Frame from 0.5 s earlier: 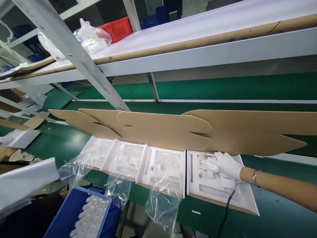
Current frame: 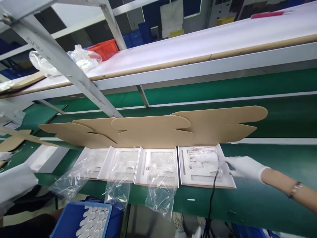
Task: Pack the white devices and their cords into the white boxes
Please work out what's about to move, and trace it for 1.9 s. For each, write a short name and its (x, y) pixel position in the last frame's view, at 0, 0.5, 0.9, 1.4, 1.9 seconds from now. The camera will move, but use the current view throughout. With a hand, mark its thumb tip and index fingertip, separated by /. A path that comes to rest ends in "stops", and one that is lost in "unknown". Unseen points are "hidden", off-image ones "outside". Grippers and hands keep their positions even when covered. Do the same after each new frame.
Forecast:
black power cord: hidden outside outside (249, 181) (206, 161)
right hand: (222, 168)/(217, 162) outside/(203, 198) outside/(222, 210) (266, 170)/(237, 163) (212, 166)/(208, 154)

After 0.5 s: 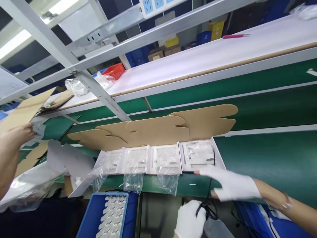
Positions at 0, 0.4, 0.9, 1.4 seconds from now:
black power cord: (208, 209) (224, 191) (220, 152) (202, 149)
left hand: (203, 209)/(207, 206) (214, 182)/(206, 183) (224, 165)/(226, 142) (204, 154)/(202, 143)
right hand: (212, 190)/(195, 169) (216, 190)/(206, 174) (226, 142)/(215, 143) (206, 152)/(203, 144)

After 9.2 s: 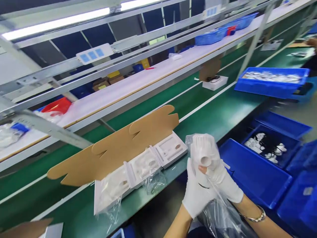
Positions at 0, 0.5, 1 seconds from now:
black power cord: hidden (168, 172) (172, 160)

